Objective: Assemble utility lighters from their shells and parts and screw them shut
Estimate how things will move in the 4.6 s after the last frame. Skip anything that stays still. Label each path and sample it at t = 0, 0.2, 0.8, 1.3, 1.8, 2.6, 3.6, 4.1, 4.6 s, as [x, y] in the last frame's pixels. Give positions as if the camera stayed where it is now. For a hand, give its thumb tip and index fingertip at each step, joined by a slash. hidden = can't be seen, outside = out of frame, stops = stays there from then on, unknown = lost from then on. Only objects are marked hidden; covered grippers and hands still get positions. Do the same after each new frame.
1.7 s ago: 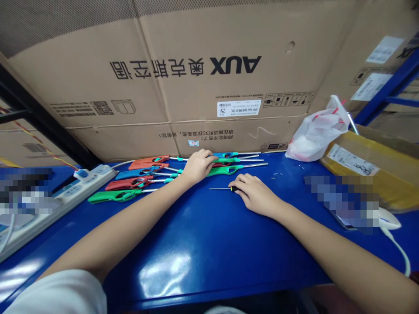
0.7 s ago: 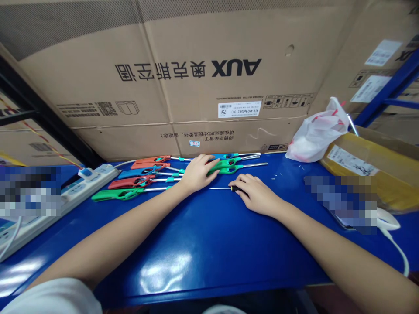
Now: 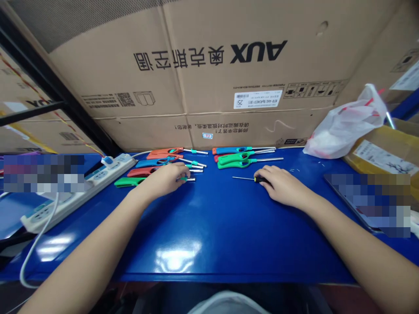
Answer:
green lighter shell half: [132, 181] [150, 186] [191, 196] [235, 206] [233, 196] [230, 196] [229, 206] [239, 213] [239, 213]
green lighter shell half: hidden hidden [193, 200] [231, 215] [235, 214] [234, 213] [231, 196] stops
clear lighter fuel tank: hidden hidden hidden hidden [224, 210] [225, 213] [221, 197] [222, 197] [222, 202]
teal lighter trigger: hidden hidden hidden hidden [248, 214] hidden [242, 198] [243, 199] [250, 195]
metal lighter nozzle tube: [189, 180] [206, 190] [226, 198] hidden hidden [253, 210] [265, 203] [267, 198] [270, 206]
small teal nozzle collar: [184, 179] [203, 189] [243, 201] hidden hidden hidden hidden hidden hidden
left hand: [184, 180]/[188, 179] [204, 191]/[207, 187] [184, 206]/[196, 190] [221, 209]/[226, 205] [219, 202]/[223, 196] [225, 219]/[222, 212] [213, 204]/[214, 197] [219, 197]/[219, 196] [219, 206]/[220, 200]
right hand: [263, 182]/[256, 181] [260, 183]/[251, 177] [251, 201]/[247, 203] [244, 213]/[239, 207] [248, 201]/[244, 197] [246, 216]/[246, 214] [252, 216]/[253, 216] [260, 200]/[261, 201] [262, 206]/[262, 205]

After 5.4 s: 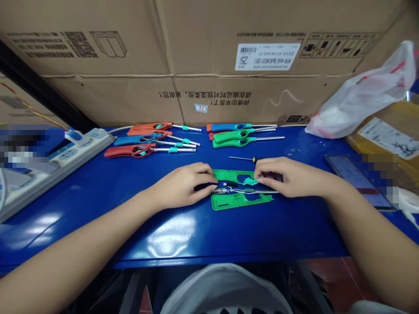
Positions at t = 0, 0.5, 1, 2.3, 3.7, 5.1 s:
green lighter shell half: [240, 201] [240, 201] [240, 201] [240, 201] [230, 198] [230, 198]
clear lighter fuel tank: [219, 189] [218, 187] [217, 186] [213, 180] [221, 179] [221, 179]
teal lighter trigger: [250, 181] [243, 174] hidden [242, 183] stops
metal lighter nozzle tube: [267, 192] [257, 189] [276, 186] [263, 186] [270, 185] [268, 185]
left hand: [214, 187]/[220, 186] [218, 191]/[220, 188] [221, 189]/[219, 187] [216, 183]/[222, 179] [214, 208]/[216, 196] [216, 208]/[219, 197]
right hand: [258, 181]/[258, 184] [246, 184]/[245, 179] [236, 185]/[240, 188] [246, 184]/[247, 186] [262, 189]/[263, 186] [264, 189]/[263, 190]

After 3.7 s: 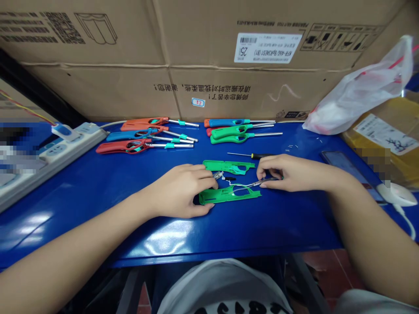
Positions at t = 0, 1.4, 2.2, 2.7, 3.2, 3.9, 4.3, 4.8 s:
teal lighter trigger: [237, 170] [237, 170] [237, 170] [237, 170] [240, 179] [239, 187] [240, 189] [237, 191]
metal lighter nozzle tube: [268, 181] [266, 182] [265, 190] [263, 190] [260, 190] [264, 190] [267, 190] [263, 192]
small black piezo igniter: [230, 179] [230, 179] [230, 179] [230, 179] [228, 183] [226, 190] stops
left hand: [212, 204]/[215, 193] [215, 205]/[217, 194] [216, 204]/[215, 193] [216, 203]/[216, 188] [220, 186]/[221, 187] [225, 198]/[223, 193] [223, 193]/[224, 193] [223, 192]/[224, 192]
right hand: [261, 185]/[261, 182] [263, 185]/[261, 186] [264, 189]/[264, 194] [261, 191]/[260, 193] [247, 182]/[247, 183] [252, 189]/[251, 195] [254, 191]/[254, 197] [249, 194]/[249, 200]

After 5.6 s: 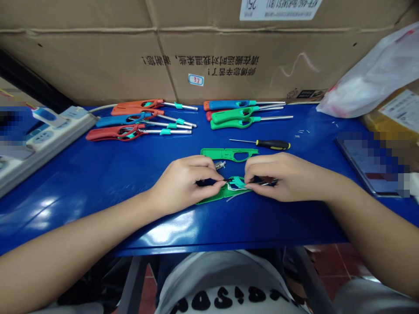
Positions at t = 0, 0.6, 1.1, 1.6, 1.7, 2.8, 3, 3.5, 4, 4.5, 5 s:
green lighter shell half: [224, 193] [226, 192] [225, 195] [226, 193] [226, 193] [229, 190] [230, 190] [229, 189] [228, 189] stops
metal lighter nozzle tube: [267, 183] hidden hidden hidden hidden hidden hidden [274, 188] [268, 187] [263, 186] [258, 186]
left hand: [223, 184]/[225, 183] [227, 190]/[227, 187] [227, 193]/[229, 189] [229, 205]/[232, 186] [229, 203]/[232, 186] [228, 197]/[234, 185] [228, 198]/[233, 185] [227, 198]/[231, 186] [226, 198]/[232, 184] [225, 195]/[231, 184] [225, 190]/[229, 179]
right hand: [251, 186]/[250, 189] [239, 188]/[238, 186] [237, 187]/[241, 186] [235, 189]/[246, 187] [236, 190]/[247, 187] [236, 188]/[250, 188] [237, 186]/[253, 187] [257, 189]/[256, 199] [252, 188]/[254, 193] [244, 187]/[259, 187] [251, 190]/[251, 189]

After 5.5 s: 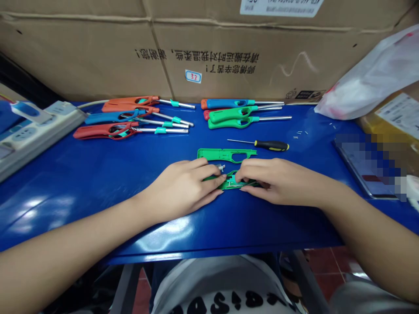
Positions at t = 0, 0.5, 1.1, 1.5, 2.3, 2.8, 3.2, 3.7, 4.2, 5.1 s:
clear lighter fuel tank: [219, 168] [219, 168] [213, 169] [212, 169] [216, 182] [217, 180] stops
left hand: [221, 191]/[225, 180] [221, 191]/[224, 179] [204, 168]/[203, 164] [202, 167]/[203, 167] [213, 182]/[217, 187] [214, 173]/[204, 189] [217, 175]/[208, 192] [217, 175]/[209, 192] [218, 176]/[209, 193] [218, 179]/[211, 192]
right hand: [246, 189]/[239, 189] [242, 195]/[232, 182] [242, 190]/[236, 186] [241, 187]/[237, 187] [239, 183]/[239, 184] [238, 182]/[241, 187] stops

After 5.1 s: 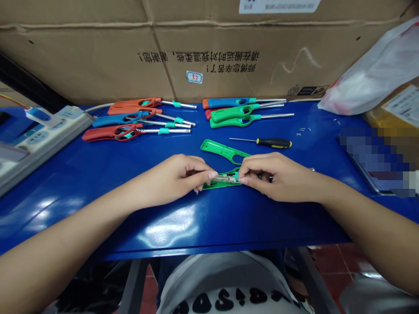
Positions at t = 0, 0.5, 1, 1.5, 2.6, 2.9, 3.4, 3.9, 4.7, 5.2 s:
metal lighter nozzle tube: [309, 170] [309, 170] [309, 170] [309, 170] [304, 163] [304, 162] [304, 165] hidden hidden hidden
left hand: [220, 177]/[214, 189] [220, 180]/[223, 184] [221, 181]/[223, 188] [220, 181]/[221, 193] [220, 177]/[226, 172] [221, 175]/[225, 173] [220, 176]/[223, 173] [218, 180]/[221, 176] [216, 183]/[219, 181] [214, 184]/[228, 180]
right hand: [241, 180]/[244, 186] [241, 179]/[243, 186] [243, 181]/[244, 187] [243, 182]/[245, 188] [240, 176]/[242, 181] [241, 174]/[243, 179] [238, 176]/[238, 180] [241, 167]/[239, 171] [243, 174]/[240, 169] [239, 179]/[234, 173]

